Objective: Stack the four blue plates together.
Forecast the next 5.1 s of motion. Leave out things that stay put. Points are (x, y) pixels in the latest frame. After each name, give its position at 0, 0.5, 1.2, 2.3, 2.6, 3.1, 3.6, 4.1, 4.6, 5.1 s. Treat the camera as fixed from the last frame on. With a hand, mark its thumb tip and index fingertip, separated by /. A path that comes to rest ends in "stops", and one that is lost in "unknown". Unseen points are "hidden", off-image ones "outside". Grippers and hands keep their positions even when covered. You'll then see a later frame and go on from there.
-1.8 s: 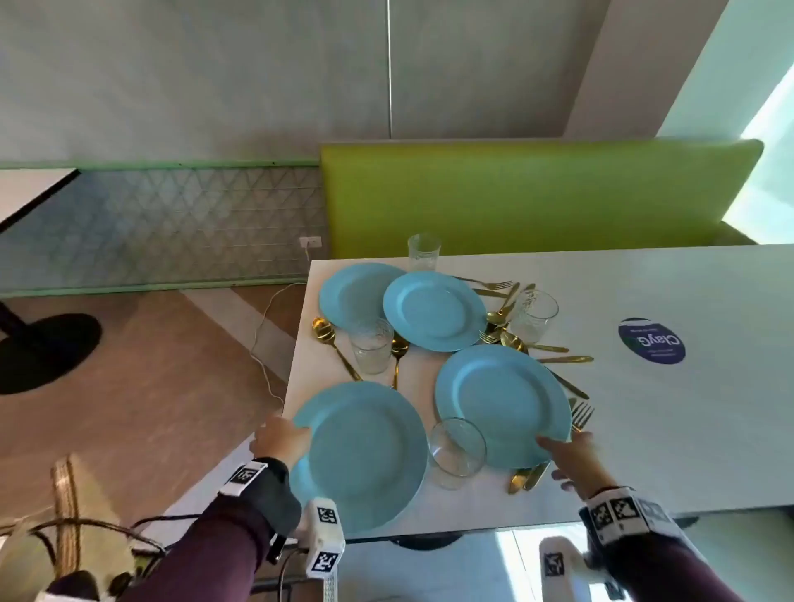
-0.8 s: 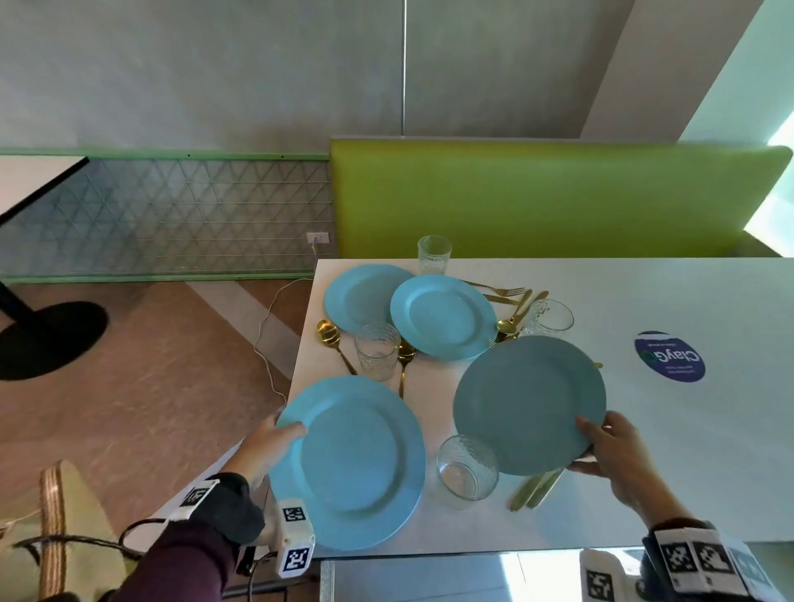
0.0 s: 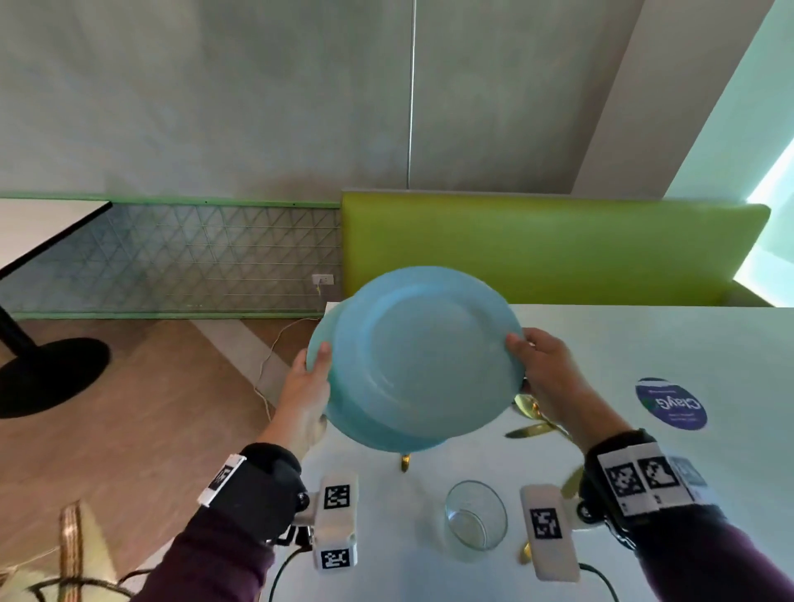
blue plate: (428, 351) (415, 323) (364, 308) (335, 276) (354, 284) hidden hidden hidden hidden hidden
blue plate: hidden hidden (454, 359) (480, 252) (408, 262) (340, 277) (307, 291) (349, 297) (362, 305) (371, 322)
blue plate: (382, 338) (382, 338) (382, 338) (382, 338) (382, 338) (382, 338) (384, 340) (392, 313) (380, 319) hidden
left hand: (328, 339)/(334, 338) (362, 312)/(356, 305) (313, 300)/(308, 299) (284, 271)/(282, 275) (313, 273)/(321, 274) (301, 285)/(288, 278) (263, 298)/(259, 288) (295, 284)/(302, 289) (316, 287)/(313, 298) (333, 313)/(323, 325)
right hand: (507, 336)/(498, 343) (493, 280)/(489, 286) (471, 393)/(473, 405) (530, 249)/(533, 277) (466, 259)/(463, 263) (423, 274)/(421, 289) (421, 354)/(426, 361) (423, 299)/(416, 305) (415, 298)/(404, 303) (412, 322)/(405, 322)

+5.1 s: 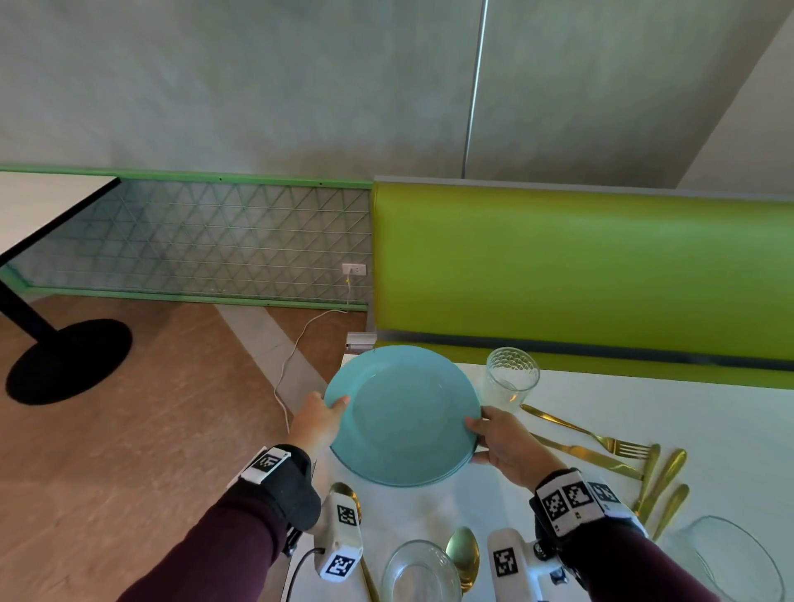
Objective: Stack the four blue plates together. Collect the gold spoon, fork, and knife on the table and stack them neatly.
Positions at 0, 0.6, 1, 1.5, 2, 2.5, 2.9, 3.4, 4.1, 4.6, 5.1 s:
blue plate: (403, 415) (412, 428) stops
gold spoon: (362, 553) (362, 553) (362, 553) (363, 561) (336, 544) (469, 462) (626, 573) (577, 541) (546, 491) hidden hidden
gold spoon: (463, 578) (463, 578) (463, 578) outside (514, 587) (543, 468) (628, 543) (567, 517) (534, 482) hidden hidden
gold spoon: outside outside outside outside outside outside outside outside (697, 578) (583, 513) (519, 502)
gold spoon: (656, 509) (656, 509) (656, 509) (656, 509) (656, 509) (656, 509) (656, 509) (656, 509) (656, 509) (656, 509) (660, 491)
left hand: (346, 393)/(332, 404) (351, 425)/(348, 421) (354, 461)/(334, 486) (383, 589)/outside (335, 577)/(334, 580) (488, 498)/(491, 502) outside (620, 561)/(645, 586) (588, 496)/(607, 515) (584, 479)/(602, 496) (526, 479)/(540, 499)
right hand: (467, 420)/(455, 414) (471, 443)/(470, 428) (494, 498)/(504, 507) outside outside (549, 528)/(581, 554) outside outside (702, 599)/outside (617, 478)/(612, 483) (628, 504)/(648, 507)

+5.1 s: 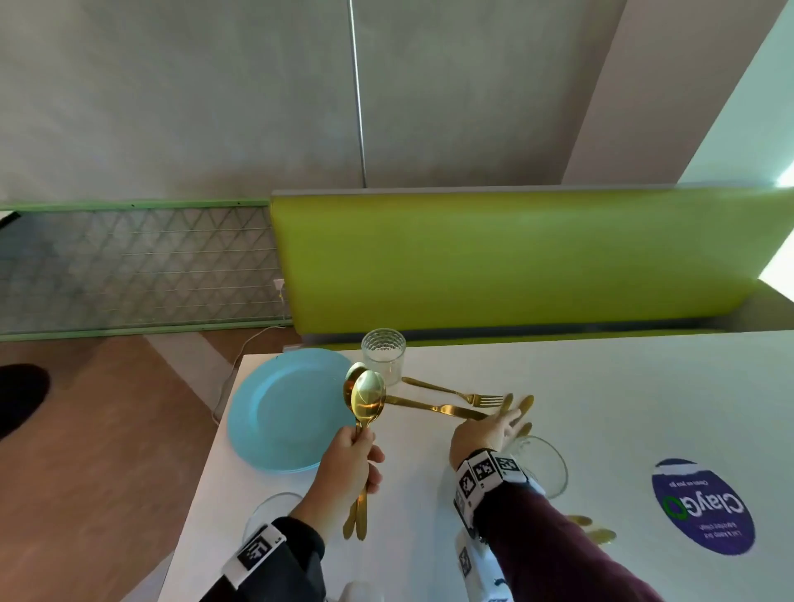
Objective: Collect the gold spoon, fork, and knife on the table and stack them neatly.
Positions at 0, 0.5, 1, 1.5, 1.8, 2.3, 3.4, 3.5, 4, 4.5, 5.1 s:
gold spoon: (500, 428) (455, 457) (427, 426) (389, 454) (375, 471) (387, 492) (361, 515) (358, 517) (346, 496) (346, 492) (341, 482)
gold fork: (522, 528) (522, 528) (522, 528) (522, 528) (522, 528) (522, 528) (526, 531) (523, 539) (446, 508) (359, 497) (349, 486)
gold fork: (501, 469) (501, 469) (501, 469) (501, 469) (501, 469) (501, 469) (501, 469) (501, 469) (501, 469) (501, 469) (480, 472)
left hand: (368, 427)/(378, 441) (360, 423)/(369, 436) (353, 429)/(360, 438) (389, 440)/(402, 452) (388, 453)/(394, 476) (397, 477)/(404, 493) (373, 502)/(377, 514) (371, 506)/(375, 513) (356, 479)/(365, 487) (353, 474)/(360, 497) (352, 477)/(355, 490)
right hand: (474, 442)/(493, 443) (439, 454)/(444, 451) (412, 419)/(410, 413) (389, 428)/(393, 437) (449, 505)/(448, 504) (569, 562)/(543, 541) (540, 527)/(532, 520) (534, 526)/(530, 523) (444, 502)/(447, 511) (409, 478)/(418, 473) (473, 482)/(483, 470)

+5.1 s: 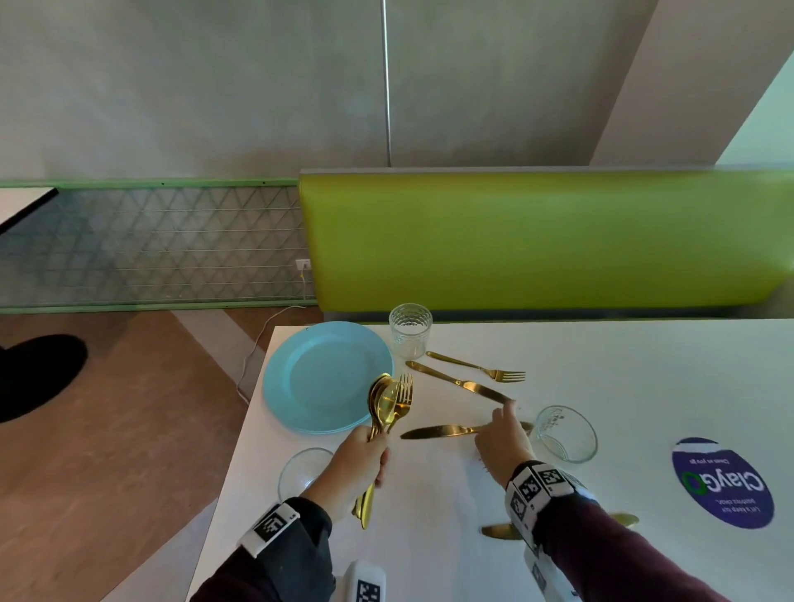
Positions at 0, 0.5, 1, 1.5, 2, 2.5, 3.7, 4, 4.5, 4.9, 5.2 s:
gold spoon: (373, 441) (363, 420) (381, 413) (372, 417) (368, 419) (392, 403) (380, 511) (388, 494) hidden hidden hidden
gold fork: (385, 441) (371, 415) hidden hidden hidden hidden hidden hidden hidden hidden hidden
gold fork: (502, 441) (457, 451) (394, 406) hidden hidden hidden hidden hidden hidden hidden hidden
gold fork: (476, 366) (476, 366) (476, 366) (475, 365) (477, 367) (434, 412) (393, 509) hidden hidden hidden hidden
gold fork: outside outside outside outside outside outside (523, 592) (414, 506) (378, 501) (382, 497) (384, 495)
left hand: (383, 437)/(387, 448) (373, 407)/(375, 425) (391, 398)/(398, 411) (379, 405)/(385, 417) (380, 408)/(382, 421) (408, 392)/(405, 401) (400, 504)/(405, 524) (407, 485)/(412, 494) (382, 492)/(390, 496) (378, 498)/(383, 491) (373, 499)/(368, 478)
right hand: (495, 450)/(505, 439) (444, 451)/(438, 448) (394, 386)/(400, 379) (455, 349)/(461, 347) (470, 365)/(471, 362) (424, 401)/(417, 407) (515, 568)/(526, 585) (413, 491)/(421, 506) (375, 482)/(389, 495) stops

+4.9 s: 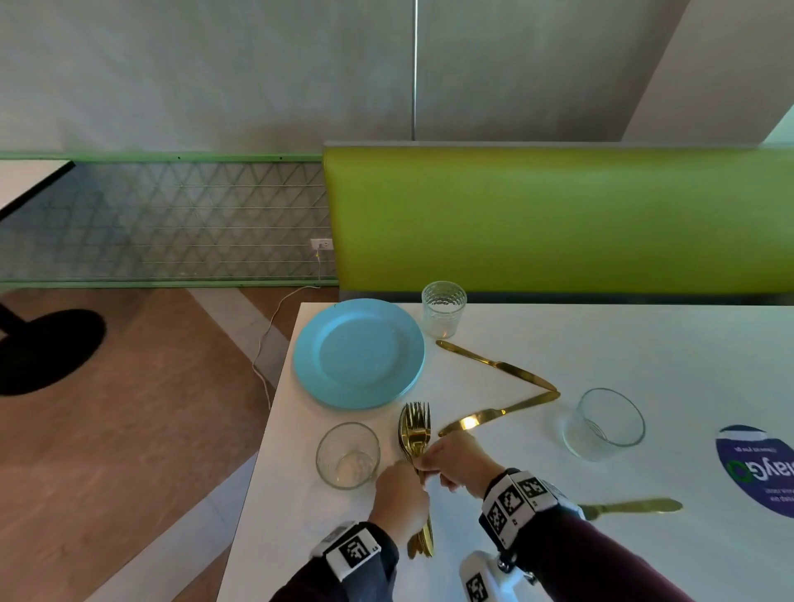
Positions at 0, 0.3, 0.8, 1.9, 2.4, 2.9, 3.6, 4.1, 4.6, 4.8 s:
gold knife: hidden hidden hidden (501, 482) (469, 440) (452, 432) (442, 423) (417, 406) stops
gold knife: (608, 509) (608, 509) (608, 509) (608, 509) (607, 494) (551, 499) (457, 415) (430, 398) hidden hidden
gold knife: (501, 412) (501, 412) (501, 412) (501, 412) (501, 412) (501, 412) (501, 412) (500, 425) (501, 405) (500, 383)
left hand: (416, 475)/(419, 468) (410, 476)/(402, 455) (439, 454)/(422, 436) (501, 483)/(497, 494) (485, 448)/(498, 459) (472, 435)/(480, 440) (457, 410)/(472, 421) (428, 401)/(443, 402) stops
right hand: (416, 461)/(424, 473) (414, 461)/(426, 470) (469, 455)/(483, 470) (517, 510)/(526, 533) (557, 476)/(556, 475) (558, 516)/(561, 514) (463, 402)/(460, 408) (505, 450)/(505, 443) (514, 404)/(503, 386) (514, 386)/(502, 379)

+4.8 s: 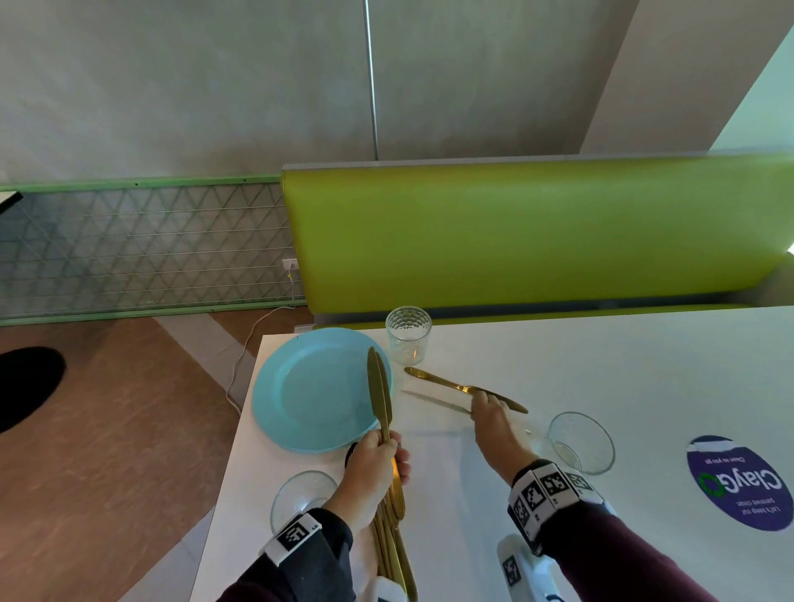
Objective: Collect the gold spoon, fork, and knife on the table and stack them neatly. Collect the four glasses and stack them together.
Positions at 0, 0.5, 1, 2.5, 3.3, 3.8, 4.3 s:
gold knife: (469, 411) (400, 424) (376, 430) (409, 458) hidden hidden hidden
gold knife: (466, 390) (466, 390) (468, 400) (438, 457) (441, 505) (431, 513) (413, 512)
left hand: (389, 441)/(403, 442) (393, 426)/(409, 429) (384, 424)/(392, 435) (416, 460)/(428, 464) (437, 481)/(457, 494) (414, 488)/(415, 484) (393, 504)/(397, 502)
right hand: (484, 413)/(471, 406) (398, 419)/(403, 430) (450, 401)/(445, 389) (438, 459)/(435, 464) (430, 516)/(430, 508) (419, 505)/(427, 504) (423, 506)/(442, 496)

